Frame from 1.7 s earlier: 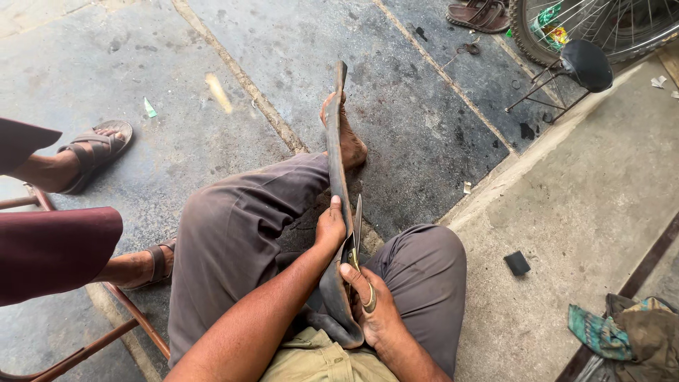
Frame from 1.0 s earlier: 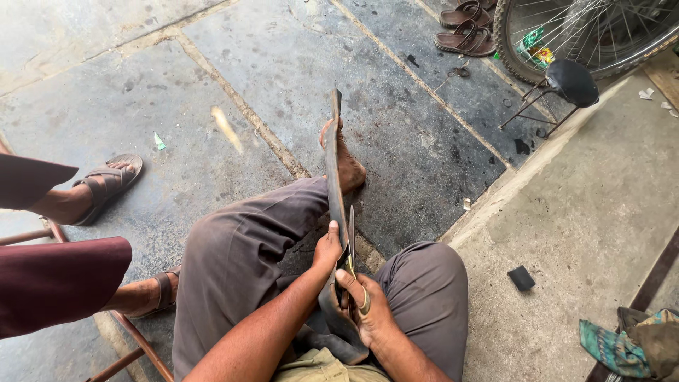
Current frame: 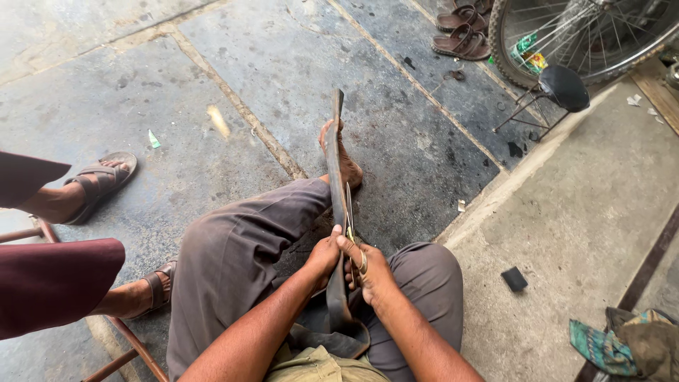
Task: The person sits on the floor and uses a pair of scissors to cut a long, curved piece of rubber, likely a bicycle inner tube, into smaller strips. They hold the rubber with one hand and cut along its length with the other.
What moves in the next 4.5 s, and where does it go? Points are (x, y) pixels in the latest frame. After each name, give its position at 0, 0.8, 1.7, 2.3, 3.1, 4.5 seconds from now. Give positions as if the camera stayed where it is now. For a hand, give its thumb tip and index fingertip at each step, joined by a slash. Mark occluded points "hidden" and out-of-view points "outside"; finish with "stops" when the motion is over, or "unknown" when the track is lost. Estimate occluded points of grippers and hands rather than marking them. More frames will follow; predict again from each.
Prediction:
brass-handled scissors: (351, 233) (350, 220) (348, 221) (358, 260) (376, 278) (403, 265)
black rubber inner tube: (339, 233) (341, 239) (341, 247) (342, 249) (362, 241) (392, 224)
left hand: (337, 227)/(350, 250) (336, 231)/(349, 252) (339, 236)/(351, 257) (346, 154)/(358, 168) (346, 173)/(363, 168) (380, 198)/(400, 205)
right hand: (341, 243)/(344, 257) (338, 229)/(346, 242) (342, 232)/(345, 234) (350, 292)/(351, 284) (363, 306)/(357, 288) (387, 292)/(380, 285)

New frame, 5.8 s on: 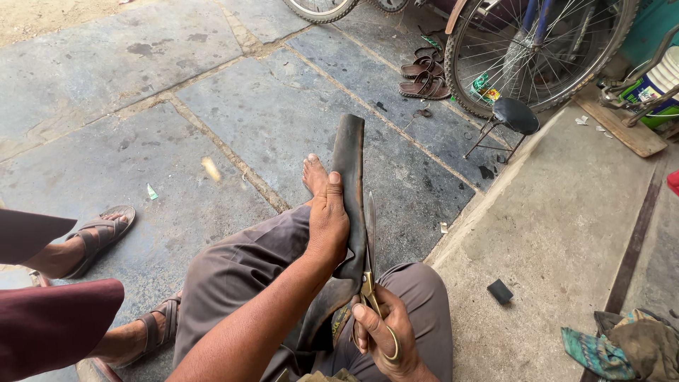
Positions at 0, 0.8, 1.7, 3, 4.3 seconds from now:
brass-handled scissors: (368, 282) (374, 277) (366, 273) (376, 274) (484, 278)
black rubber inner tube: (354, 249) (359, 256) (345, 265) (359, 264) (330, 276)
left hand: (334, 176)/(313, 157) (340, 198)/(361, 207) (335, 215)/(355, 225) (351, 212)/(363, 213) (348, 189)/(346, 194)
right hand: (359, 307)/(353, 305) (363, 300)/(359, 302) (358, 295)/(358, 297) (370, 297)/(357, 292) (457, 291)/(462, 293)

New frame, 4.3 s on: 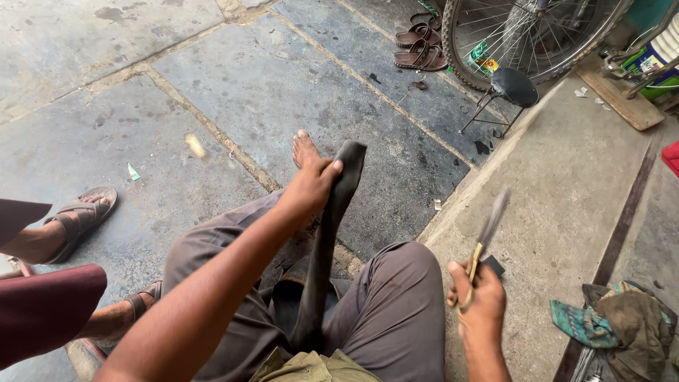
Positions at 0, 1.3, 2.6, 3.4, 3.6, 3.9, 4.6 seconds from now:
brass-handled scissors: (478, 253) (471, 321) (477, 308) stops
black rubber inner tube: (321, 255) (336, 241) (369, 227) (383, 254) (353, 224) (357, 198) (361, 188)
left hand: (338, 163)/(337, 168) (326, 284)/(337, 271) (333, 177)/(329, 154) (385, 297)/(379, 296) (335, 182)/(344, 182) (332, 166)/(339, 160) (334, 196)/(344, 174)
right hand: (451, 267)/(456, 268) (457, 345)/(483, 339) (388, 245)/(384, 223) (403, 171)/(395, 145) (387, 198)/(358, 190) (376, 193)/(382, 188) (377, 190)/(388, 162)

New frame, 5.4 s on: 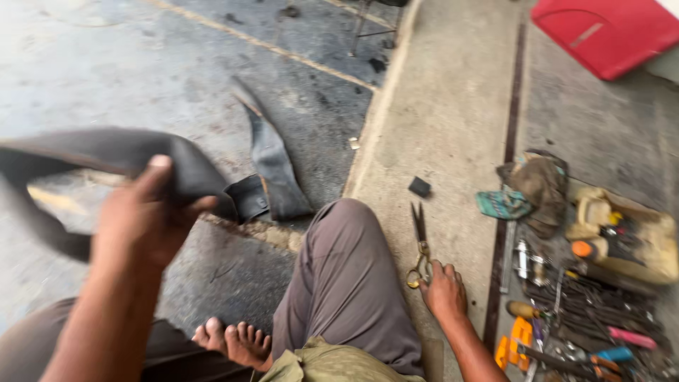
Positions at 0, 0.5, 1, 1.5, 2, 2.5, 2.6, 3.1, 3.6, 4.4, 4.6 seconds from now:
brass-handled scissors: (423, 249) (427, 258) (427, 262) (432, 222) (209, 306) (215, 287) (221, 281) (251, 250) (326, 164) (411, 215) (429, 226)
black rubber inner tube: (186, 170) (204, 189) (192, 178) (164, 206) (169, 205) (215, 211) (220, 209) (227, 184) (226, 198) (226, 198) (237, 192)
left hand: (145, 152)/(158, 148) (148, 168)/(157, 155) (150, 170)/(142, 153) (137, 196)/(143, 180) (158, 190)/(160, 183) (199, 212)/(192, 191) (201, 214)/(193, 189) (210, 220)/(191, 180) (220, 221)/(221, 208) (261, 271)/(261, 248) (256, 265)/(254, 245)
right hand: (420, 284)/(433, 263) (430, 279)/(443, 260) (430, 283)/(444, 268) (431, 234)/(445, 214) (254, 318)/(264, 285) (244, 306)/(254, 281) (246, 304)/(256, 281) (263, 270)/(273, 249) (327, 182)/(337, 181) (368, 171)/(372, 157) (299, 177)/(295, 166)

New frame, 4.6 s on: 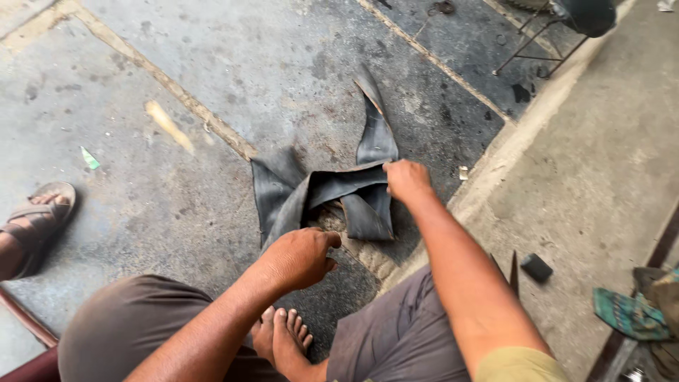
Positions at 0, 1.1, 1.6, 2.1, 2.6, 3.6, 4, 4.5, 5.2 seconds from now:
black rubber inner tube: (339, 186) (339, 254) (336, 265) (343, 272) (343, 273) (349, 271) (346, 266) (357, 273) (356, 271)
left hand: (336, 266)/(338, 244) (351, 200)/(358, 197) (370, 221)/(367, 203) (375, 223)/(375, 213) (371, 231)/(372, 217) (377, 242)/(379, 227) (378, 241)/(377, 228) (371, 235)/(363, 217) (365, 234)/(370, 225)
right hand: (389, 184)/(389, 172) (392, 205)/(392, 186) (393, 213)/(405, 197) (388, 221)/(387, 205) (382, 224)/(384, 212) (391, 228)/(394, 226) (461, 206)/(474, 195) (389, 222)/(387, 225) (377, 235)/(381, 225)

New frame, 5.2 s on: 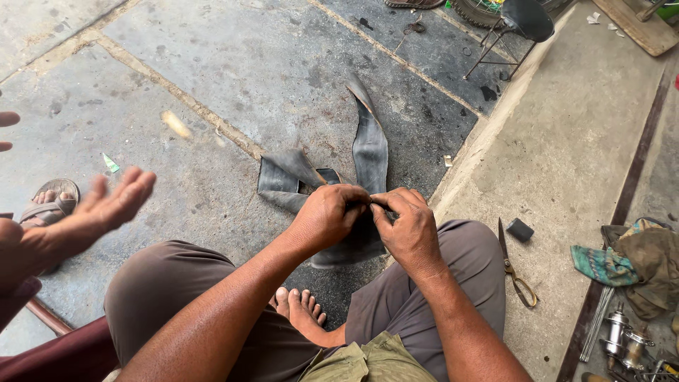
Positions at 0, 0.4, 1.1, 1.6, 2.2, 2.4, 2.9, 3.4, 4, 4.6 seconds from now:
black rubber inner tube: (361, 212) (359, 214) (357, 219) (363, 218) (343, 196) (337, 191) (324, 187) (328, 210) (340, 232) (326, 203)
left hand: (364, 208)/(367, 200) (363, 215)/(366, 210) (361, 220)/(368, 213) (366, 212)/(368, 206) (352, 210)/(350, 208) (357, 204)/(350, 204) (340, 179)/(314, 172) (341, 178)/(339, 188) (377, 269)/(364, 265) (331, 175)/(306, 166)
right hand: (375, 208)/(377, 199) (372, 213)/(377, 210) (374, 213)/(377, 211) (392, 198)/(391, 199) (398, 155)/(410, 146) (381, 163)/(400, 148) (353, 170)/(347, 162) (373, 173)/(342, 205) (359, 171)/(361, 174) (327, 201)/(333, 180)

